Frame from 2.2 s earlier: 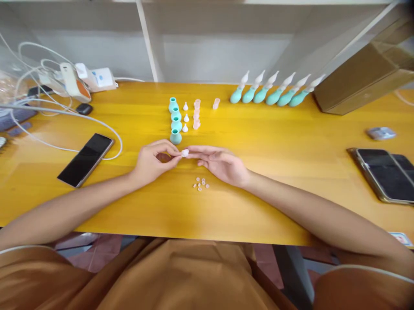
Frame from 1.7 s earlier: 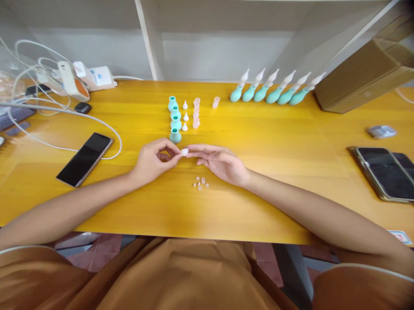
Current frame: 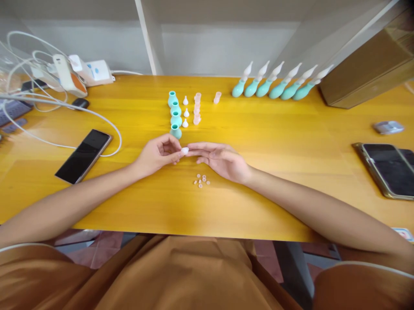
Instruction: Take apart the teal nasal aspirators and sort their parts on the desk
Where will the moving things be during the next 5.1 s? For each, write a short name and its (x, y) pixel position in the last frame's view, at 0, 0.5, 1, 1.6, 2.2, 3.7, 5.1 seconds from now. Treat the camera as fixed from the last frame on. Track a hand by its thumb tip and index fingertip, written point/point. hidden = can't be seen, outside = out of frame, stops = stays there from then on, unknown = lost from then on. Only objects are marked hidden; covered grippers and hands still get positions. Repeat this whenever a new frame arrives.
clear pinkish connector tube: (217, 97) (217, 97) (217, 97) (217, 97) (216, 125) (201, 170) (199, 172)
tiny clear valve piece: (199, 176) (199, 176) (199, 176) (199, 176) hidden (190, 169) (195, 170)
left hand: (188, 156)/(178, 150) (182, 146)/(179, 149) (181, 152)/(179, 150) (178, 155)/(178, 155) (189, 180)/(193, 179) (191, 172)/(189, 169) (191, 174)/(194, 173)
right hand: (208, 157)/(191, 148) (208, 154)/(190, 148) (199, 170)/(185, 164) (213, 112)/(210, 101) (209, 129)/(215, 127) (204, 168)/(198, 164) (200, 174)/(197, 168)

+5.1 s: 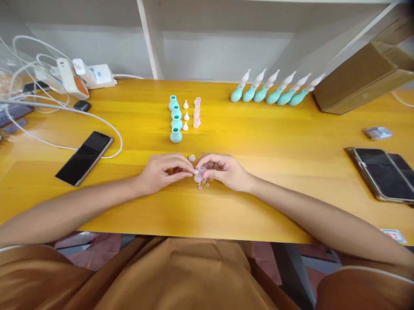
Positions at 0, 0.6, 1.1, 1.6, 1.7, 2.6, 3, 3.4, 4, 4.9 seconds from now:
white pointed nozzle tip: (192, 158) (192, 158) (192, 158) (192, 158) (192, 158) (191, 160) (190, 161) (184, 163) (188, 166) (203, 154)
clear pinkish connector tube: (200, 174) (203, 170) (202, 171) (201, 171) (202, 171) (208, 154) (202, 159) (200, 163) stops
left hand: (192, 176)/(195, 175) (191, 175)/(199, 169) (190, 174)/(198, 171) (190, 173)/(196, 171) (190, 173)/(196, 172) (185, 168)/(198, 159) (186, 166)/(190, 164) (186, 167)/(184, 162) (188, 170)/(188, 165) (190, 177)/(204, 173)
right hand: (201, 176)/(197, 170) (204, 171)/(200, 165) (203, 173)/(200, 166) (203, 173)/(200, 167) (203, 173)/(200, 167) (211, 150)/(205, 150) (200, 162)/(201, 158) (195, 171)/(197, 163) (205, 173)/(196, 173) (216, 153)/(201, 151)

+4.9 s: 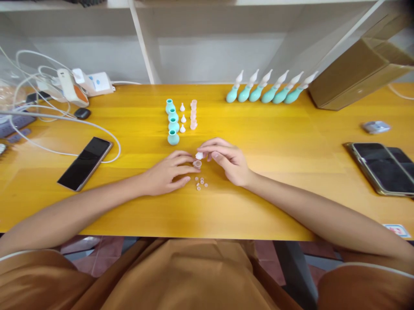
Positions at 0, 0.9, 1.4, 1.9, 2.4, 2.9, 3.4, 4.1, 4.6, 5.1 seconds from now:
white pointed nozzle tip: (199, 155) (197, 154) (195, 153) (193, 156) (192, 159) (190, 156) stops
clear pinkish connector tube: (197, 164) (195, 167) (177, 161) (181, 161) stops
left hand: (189, 178)/(202, 174) (190, 176)/(197, 171) (182, 166)/(183, 153) (181, 165)/(183, 161) (185, 167)/(188, 162) (187, 168)/(188, 160) (188, 166)/(188, 159) (189, 165)/(191, 164) (187, 162)/(188, 160) (189, 165)/(188, 161)
right hand: (212, 154)/(197, 152) (209, 160)/(196, 153) (204, 156)/(193, 152) (203, 162)/(191, 154) (204, 167)/(191, 156) (205, 171)/(189, 153) (205, 170)/(189, 151) (204, 173)/(189, 151) (204, 176)/(190, 147) (203, 177)/(190, 149)

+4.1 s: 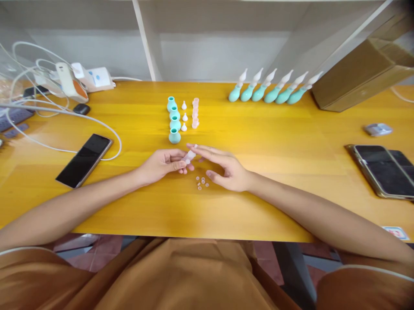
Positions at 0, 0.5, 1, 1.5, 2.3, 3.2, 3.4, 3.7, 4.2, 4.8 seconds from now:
white pointed nozzle tip: (192, 153) (191, 150) (190, 152) (191, 155) (190, 154) (190, 154) (191, 154) (201, 141) stops
clear pinkish connector tube: (187, 159) (185, 156) (186, 159) (187, 161) (186, 160) (187, 160) (188, 161) (197, 147) stops
teal aspirator bulb: (175, 136) (175, 136) (175, 136) (175, 136) (175, 136) (175, 136) (175, 136) (175, 136) (174, 136) (181, 149)
left hand: (191, 164)/(192, 163) (188, 161)/(189, 159) (190, 164)/(190, 159) (192, 164)/(190, 163) (192, 163)/(189, 162) (191, 163)/(189, 162) (193, 165)/(190, 160) (179, 154)/(181, 145) (167, 150)/(179, 147) (181, 159)/(187, 159)
right hand: (206, 173)/(191, 149) (205, 176)/(193, 146) (204, 176)/(192, 148) (206, 175)/(192, 153) (206, 176)/(190, 151) (206, 176)/(191, 152) (206, 176)/(192, 151) (213, 154)/(203, 134) stops

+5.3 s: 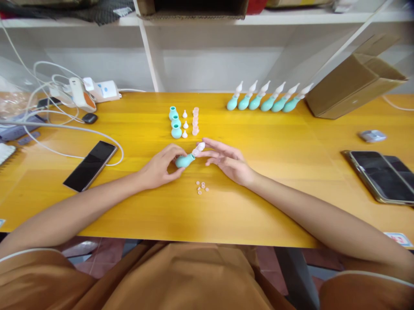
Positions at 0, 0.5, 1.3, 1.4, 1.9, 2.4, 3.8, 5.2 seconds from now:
right hand: (215, 162)/(203, 141) (212, 165)/(203, 140) (213, 172)/(201, 145) (213, 172)/(201, 145) (211, 168)/(199, 154) (214, 166)/(200, 152) (210, 169)/(197, 158) (207, 173)/(195, 148)

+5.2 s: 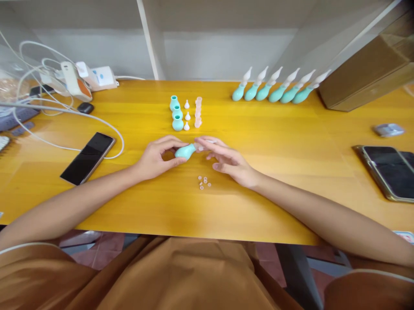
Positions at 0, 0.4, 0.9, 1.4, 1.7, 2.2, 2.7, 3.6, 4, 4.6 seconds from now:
white pointed nozzle tip: (210, 142) (210, 144) (209, 146) (210, 146) (210, 146) (230, 120) hidden hidden hidden (232, 74)
clear pinkish connector tube: (199, 146) (199, 150) (200, 153) (201, 153) (200, 155) (224, 129) hidden hidden hidden (229, 84)
teal aspirator bulb: (184, 152) (184, 155) (185, 157) (185, 156) (186, 159) (217, 137) (235, 83) (226, 93) stops
left hand: (187, 160)/(189, 147) (187, 163)/(190, 149) (186, 165)/(191, 151) (187, 165)/(190, 150) (187, 169)/(191, 154) (188, 169)/(191, 150) (186, 168)/(192, 156) (186, 169)/(195, 159) stops
right hand: (210, 167)/(197, 141) (213, 168)/(199, 146) (213, 169)/(198, 150) (215, 166)/(198, 148) (212, 168)/(196, 151) (229, 135)/(213, 119) (239, 48)/(225, 65) (227, 70)/(222, 82) (228, 67)/(222, 76) (194, 121)/(186, 127)

